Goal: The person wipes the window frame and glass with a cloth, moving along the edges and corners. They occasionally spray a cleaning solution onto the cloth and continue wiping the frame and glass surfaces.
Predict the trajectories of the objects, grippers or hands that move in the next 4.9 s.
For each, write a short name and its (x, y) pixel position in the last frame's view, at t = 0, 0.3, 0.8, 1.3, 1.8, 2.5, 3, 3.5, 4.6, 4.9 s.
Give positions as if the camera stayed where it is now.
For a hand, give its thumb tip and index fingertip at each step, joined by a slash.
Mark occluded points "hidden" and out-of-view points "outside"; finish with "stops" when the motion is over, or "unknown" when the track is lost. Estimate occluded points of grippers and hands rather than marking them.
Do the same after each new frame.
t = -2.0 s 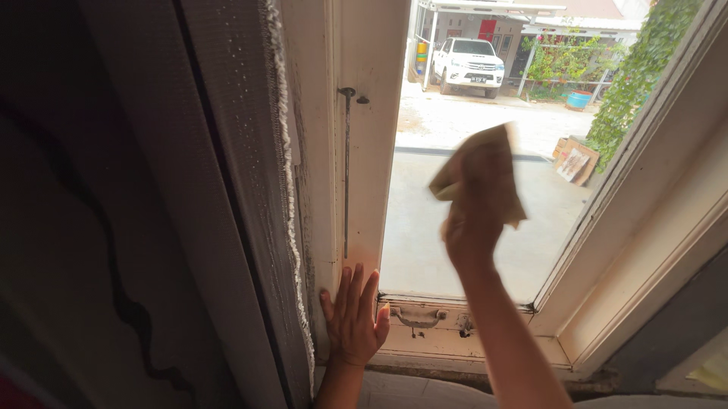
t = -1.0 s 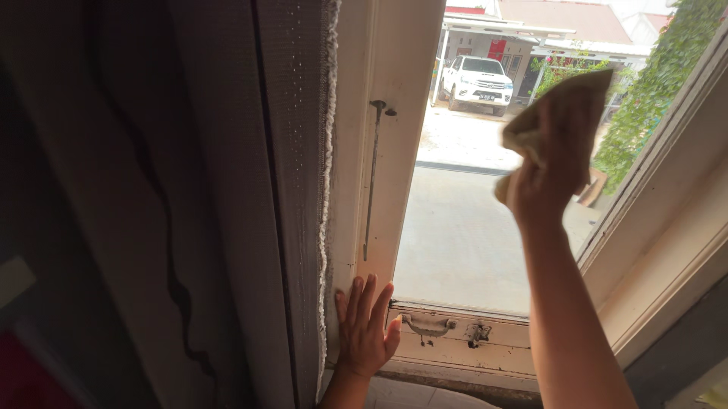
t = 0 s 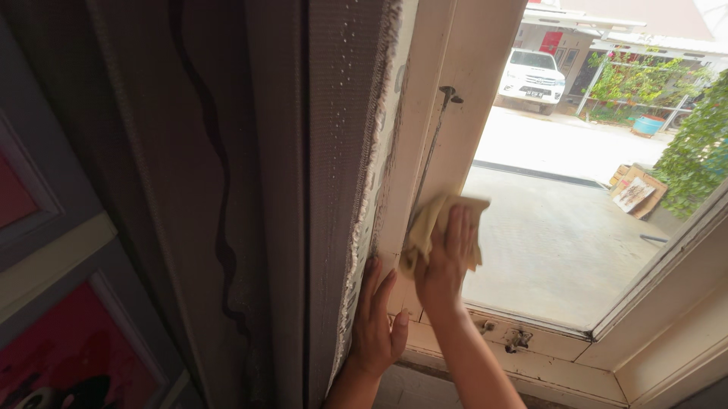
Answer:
yellow cleaning cloth: (446, 231) (425, 283) (425, 319) (438, 345) (481, 381) (572, 408) (548, 381) (481, 374) (602, 378) (615, 404)
left hand: (402, 310)/(389, 273) (401, 316)/(388, 277) (410, 325)/(400, 285) (400, 327)/(397, 292) (447, 346)/(453, 332) (481, 345)/(479, 331) (489, 346)/(475, 333) (473, 338)/(476, 331) (472, 335)/(472, 327) (473, 334)/(472, 326)
right hand: (420, 248)/(435, 215) (410, 309)/(411, 283) (392, 339)/(397, 334) (419, 349)/(419, 333) (436, 381)/(436, 354) (569, 398)/(569, 378) (520, 358)/(544, 363) (483, 385)/(483, 363) (613, 399)/(604, 382) (614, 397)/(613, 398)

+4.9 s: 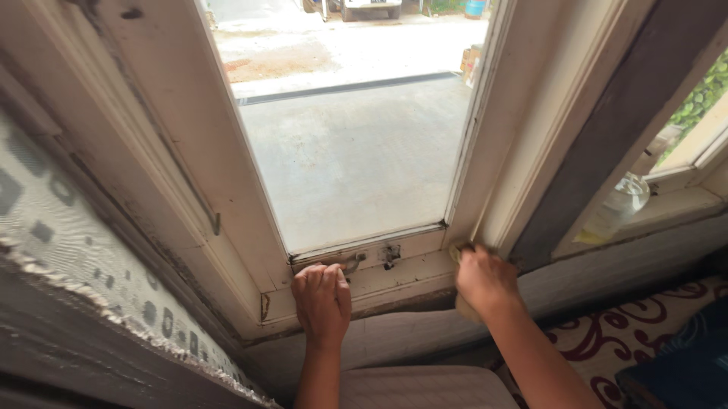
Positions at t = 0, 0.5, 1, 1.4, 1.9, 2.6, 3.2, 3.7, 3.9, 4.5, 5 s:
yellow cleaning cloth: (471, 270) (467, 285) (511, 222) (500, 237) (512, 183) (501, 220) (464, 280) (435, 243) (436, 255) (370, 254) (443, 263)
right hand: (469, 266)/(470, 266) (466, 253)/(472, 258) (502, 236)/(513, 219) (480, 254)/(481, 242) (493, 198)/(501, 171) (477, 245)/(480, 225) (472, 257)/(472, 252) (443, 248)/(448, 223) (459, 249)/(461, 235) (369, 261)/(370, 249) (452, 250)/(448, 231)

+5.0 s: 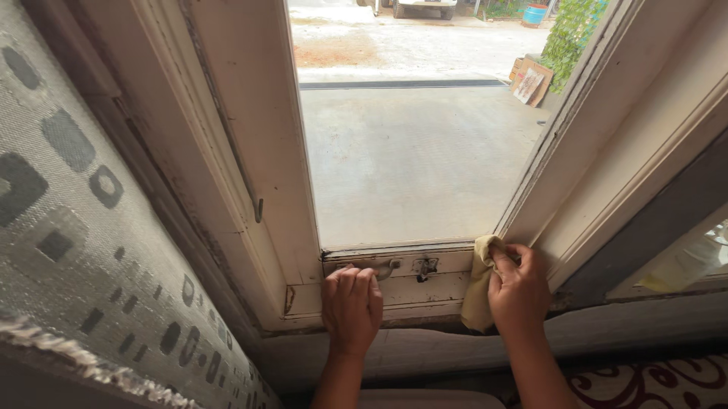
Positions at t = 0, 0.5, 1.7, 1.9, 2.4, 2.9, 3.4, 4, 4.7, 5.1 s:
yellow cleaning cloth: (483, 282) (404, 259) (467, 291) (498, 304) (497, 292) (491, 302) (366, 303) (288, 268) (262, 299) (275, 292)
left hand: (373, 279)/(371, 271) (373, 278)/(371, 269) (372, 284)/(370, 275) (372, 281)/(371, 274) (374, 284)/(372, 276) (376, 285)/(376, 274) (328, 320)/(329, 301) (264, 335)/(248, 293) (274, 299)/(265, 292) (275, 299)/(272, 290)
right hand: (496, 269)/(494, 248) (412, 265)/(409, 256) (478, 283)/(474, 278) (508, 286)/(502, 273) (501, 282)/(499, 271) (493, 290)/(494, 284) (367, 316)/(361, 301) (292, 271)/(293, 247) (300, 320)/(298, 282) (374, 325)/(379, 287)

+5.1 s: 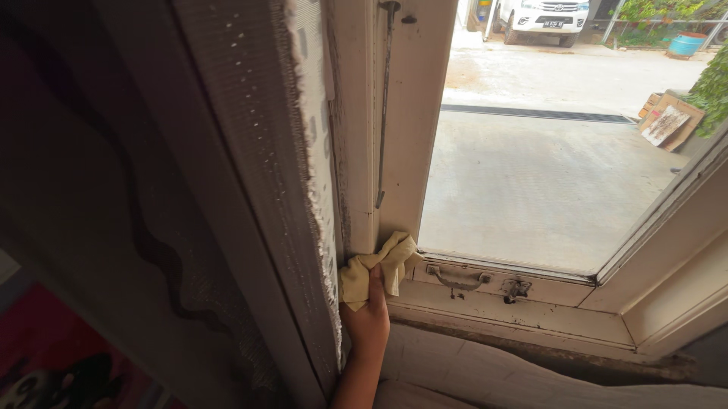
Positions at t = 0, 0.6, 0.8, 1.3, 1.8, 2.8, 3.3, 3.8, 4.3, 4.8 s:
yellow cleaning cloth: (377, 268) (376, 270) (381, 270) (427, 263) (411, 181) (419, 122) (421, 228) (443, 111) (427, 236) outside
left hand: (377, 274)/(374, 266) (377, 273)/(375, 268) (381, 272)/(380, 267) (410, 270)/(418, 249) (396, 192)/(382, 155) (381, 192)/(378, 161) stops
right hand: (473, 313)/(481, 281) (492, 324)/(504, 286) (477, 334)/(488, 290) (439, 264)/(449, 235) (403, 209)/(405, 175) (409, 162)/(403, 127) (427, 244)/(416, 223) (425, 142)/(447, 102) (427, 264)/(426, 235) (522, 18)/outside

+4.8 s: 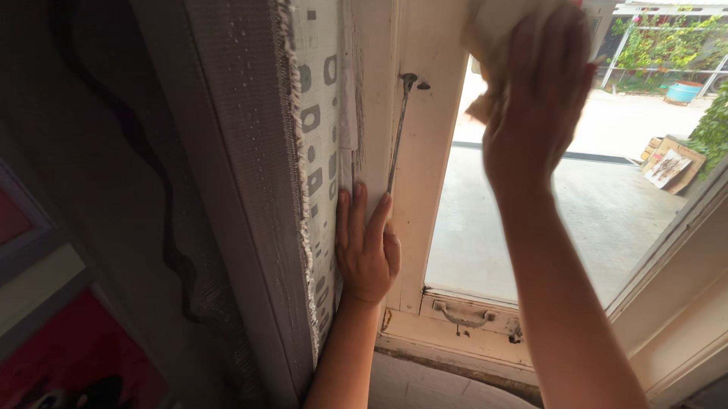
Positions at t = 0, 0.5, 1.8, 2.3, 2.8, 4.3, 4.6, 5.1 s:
yellow cleaning cloth: (518, 48) (452, 269) (518, 293) (660, 122) (607, 245) (565, 328) (581, 347) (519, 323)
left hand: (387, 226)/(385, 197) (386, 227)/(386, 198) (390, 230)/(385, 196) (389, 229)/(385, 197) (391, 227)/(386, 197) (389, 226)/(383, 197) (396, 237)/(389, 208) (469, 327)/(470, 314)
right hand: (509, 84)/(520, 41) (452, 294)/(447, 260) (506, 308)/(512, 284) (631, 154)/(674, 110) (584, 261)/(609, 237) (586, 347)/(582, 328) (597, 362)/(595, 345) (534, 338)/(528, 322)

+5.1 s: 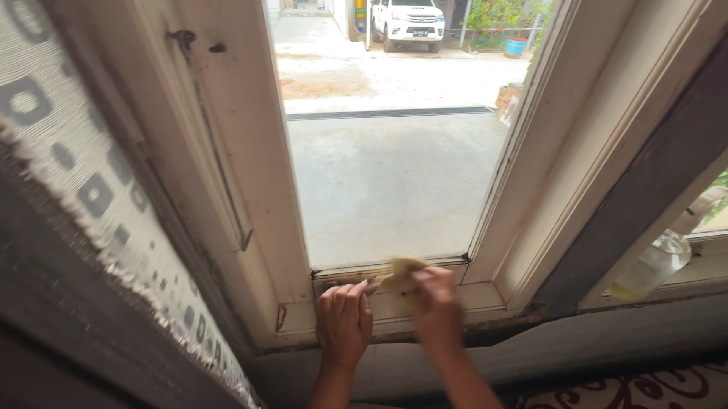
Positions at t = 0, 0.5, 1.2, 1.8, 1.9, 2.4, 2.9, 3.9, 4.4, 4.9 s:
yellow cleaning cloth: (406, 278) (431, 276) (420, 294) (470, 296) (476, 297) (487, 322) (501, 335) (507, 333) (427, 340) (482, 325)
right hand: (420, 288)/(413, 275) (444, 289)/(439, 276) (441, 304)/(432, 300) (481, 290)/(486, 294) (486, 296)/(492, 301) (488, 300)/(496, 298) (498, 310)/(503, 300) (521, 315)/(524, 299) (424, 310)/(435, 315) (478, 311)/(482, 305)

